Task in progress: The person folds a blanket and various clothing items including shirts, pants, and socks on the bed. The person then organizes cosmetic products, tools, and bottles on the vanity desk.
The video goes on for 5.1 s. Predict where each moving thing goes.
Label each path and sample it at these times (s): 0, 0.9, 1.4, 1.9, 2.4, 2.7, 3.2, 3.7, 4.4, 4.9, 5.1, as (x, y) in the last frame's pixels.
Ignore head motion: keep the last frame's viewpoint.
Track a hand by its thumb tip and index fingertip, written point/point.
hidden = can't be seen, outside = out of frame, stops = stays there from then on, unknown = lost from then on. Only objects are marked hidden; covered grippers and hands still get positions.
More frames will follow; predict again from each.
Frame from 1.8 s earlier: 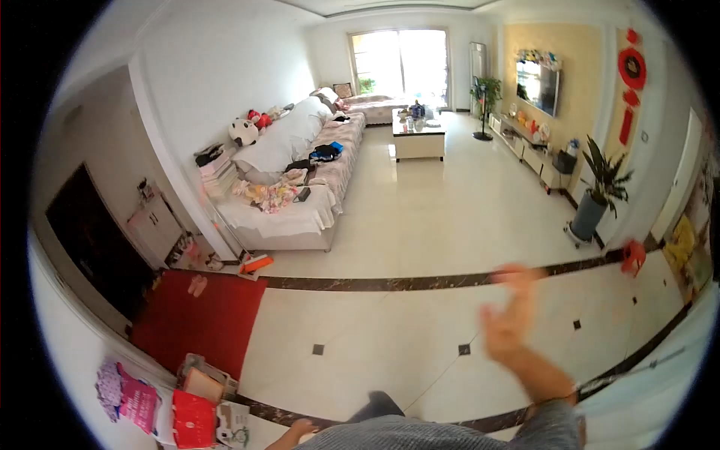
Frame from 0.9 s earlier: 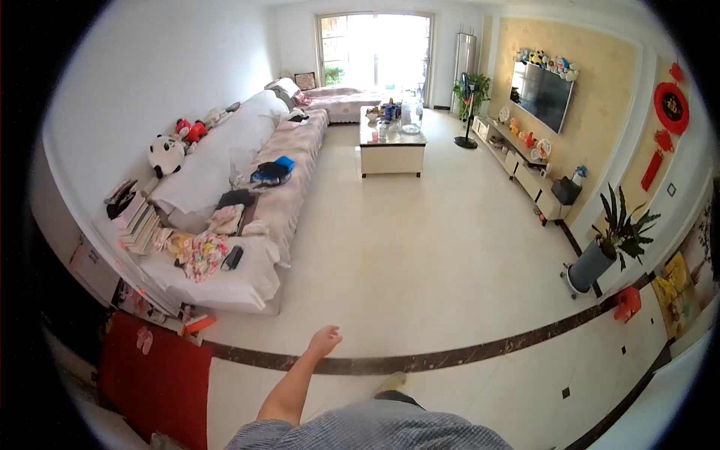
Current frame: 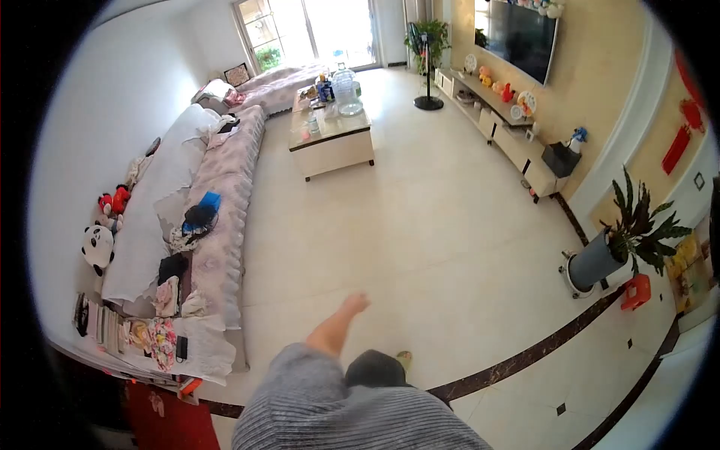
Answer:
left hand: (369, 302)/(365, 298) (455, 301)/(448, 301) (577, 270)/(573, 269) (624, 304)/(621, 303) (660, 292)/(657, 291) (676, 290)/(673, 289) (675, 277)/(672, 276) (686, 245)/(684, 245) (676, 211)/(673, 211) (671, 170)/(670, 170) (669, 164)/(668, 164)
right hand: (465, 418)/(464, 422) (562, 373)/(559, 378) (592, 365)/(589, 367) (603, 408)/(601, 409) (661, 358)/(658, 360) (656, 371)/(654, 375) (697, 309)/(696, 309) (692, 291)/(692, 293) (681, 207)/(680, 207) (673, 160)/(671, 160) (670, 150)/(668, 151)

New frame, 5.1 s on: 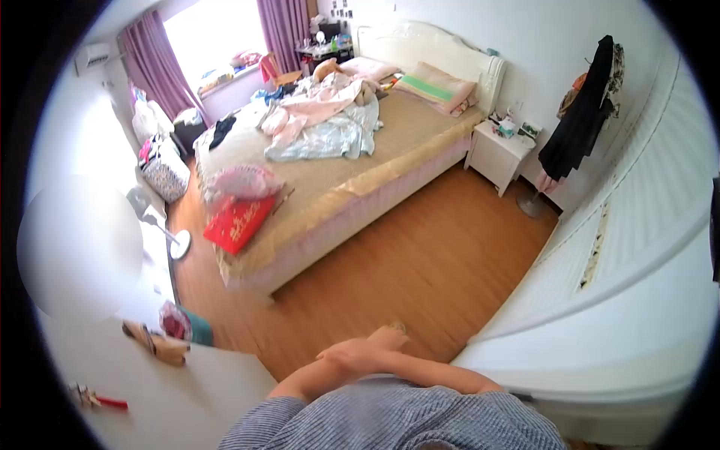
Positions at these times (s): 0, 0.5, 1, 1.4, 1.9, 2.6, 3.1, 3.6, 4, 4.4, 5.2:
left hand: (401, 350)/(399, 344) (368, 241)/(368, 238) (366, 194)/(364, 195) (418, 141)/(416, 143) (413, 141)/(409, 145) (414, 106)/(411, 111) (427, 114)/(424, 118) (402, 93)/(399, 95) (381, 80)/(376, 75) (361, 78)/(359, 79) (362, 90)/(352, 87)
right hand: (329, 357)/(323, 355) (406, 226)/(406, 224) (479, 222)/(480, 228) (494, 192)/(493, 195) (477, 130)/(476, 131) (459, 98)/(460, 100) (426, 79)/(422, 76) (423, 84)/(419, 80) stops

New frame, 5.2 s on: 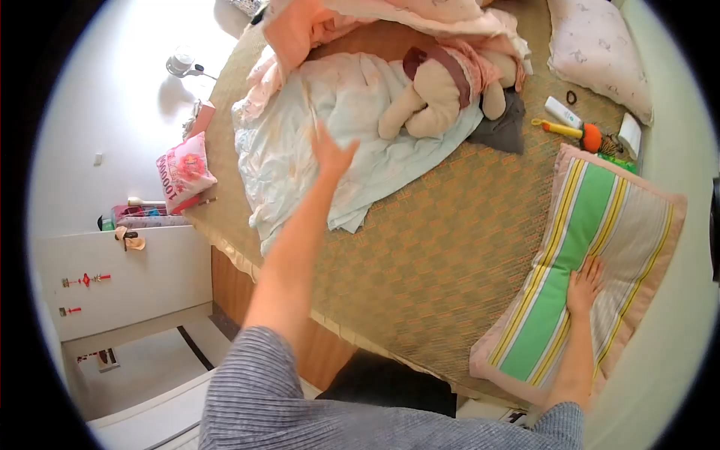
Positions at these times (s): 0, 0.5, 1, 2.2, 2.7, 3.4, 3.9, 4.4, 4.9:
light blue blanket: (343, 141) (333, 158) (317, 260) (293, 305) (294, 361) (234, 356) (230, 248) (299, 274) (350, 281)
left hand: (352, 140)/(313, 121) (365, 237)/(363, 231) (334, 425)/(348, 415) (237, 349)/(253, 346) (184, 405)/(195, 399) (85, 342)/(87, 333) (53, 262)/(61, 239) (138, 309)/(145, 294) (228, 324)/(231, 323)
right hand: (577, 273)/(591, 257) (568, 268)/(583, 252) (363, 380)/(370, 360) (266, 360)/(271, 345) (322, 411)/(327, 390) outside unknown

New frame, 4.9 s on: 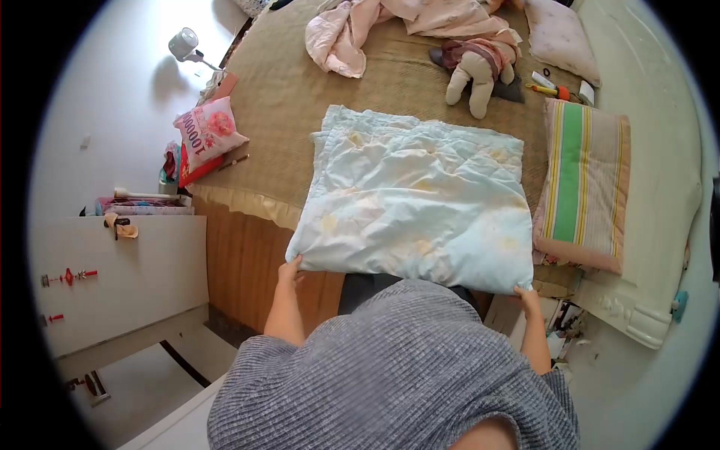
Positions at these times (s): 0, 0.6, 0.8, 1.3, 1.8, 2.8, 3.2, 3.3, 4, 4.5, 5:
light blue blanket: (416, 202) (427, 167) (424, 163) (424, 163) (437, 148) (484, 171) (478, 167) stops
left hand: (301, 256)/(298, 261) (289, 138)/(283, 135) (349, 196)/(333, 194) (332, 185)/(332, 198) (415, 147)/(408, 136) (352, 303)/(343, 297) (321, 340)/(318, 335) (308, 346)/(305, 341) (204, 320)/(202, 313) (216, 334)/(221, 337) (154, 255)/(156, 255)
right hand: (517, 286)/(519, 281) (559, 180)/(557, 174) (507, 221)/(513, 218) (491, 304)/(492, 301) (464, 302)/(469, 297) (472, 192)/(479, 173) (455, 219)/(469, 201) (423, 246)/(434, 227) (306, 243)/(313, 235) (202, 231)/(205, 227) (170, 197)/(174, 193)

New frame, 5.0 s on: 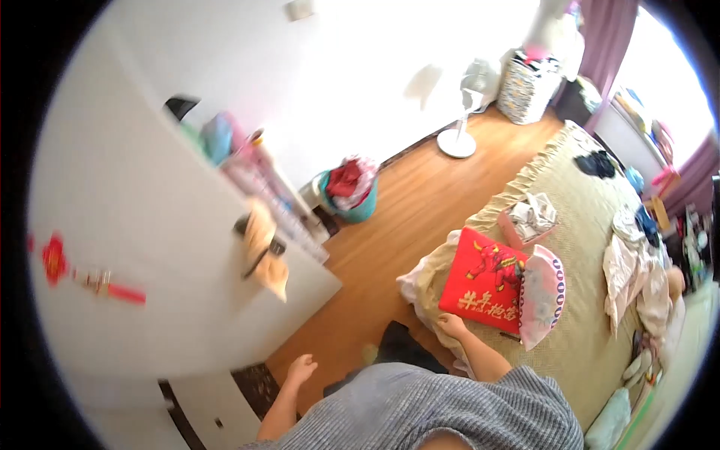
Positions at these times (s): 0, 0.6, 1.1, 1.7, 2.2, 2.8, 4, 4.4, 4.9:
left hand: (318, 365)/(313, 358) (351, 191)/(349, 189) (422, 104)/(422, 104) (557, 38)/(565, 40) (570, 30)/(575, 31) (599, 54)/(605, 51) (565, 77)/(563, 79) (582, 84)/(582, 87) (605, 103)/(605, 107)
right hand: (439, 324)/(440, 318) (462, 274)/(474, 279) (463, 211)/(464, 214) (528, 180)/(528, 186) (551, 119)/(552, 123) (572, 128)/(572, 131) (578, 119)/(578, 122) (585, 121)/(585, 124) (603, 147)/(602, 151)

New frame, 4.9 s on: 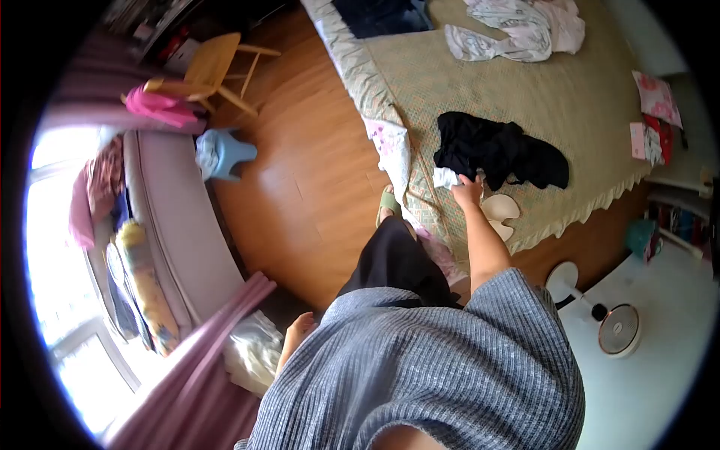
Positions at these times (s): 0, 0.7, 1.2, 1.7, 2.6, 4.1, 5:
black shirt: (498, 152) (552, 148) hidden (475, 91) hidden outside outside
left hand: (315, 325)/(311, 314) (279, 156)/(286, 144) (359, 112)/(398, 79) unknown
right hand: (454, 185)/(463, 176) (675, 142)/(670, 138) unknown

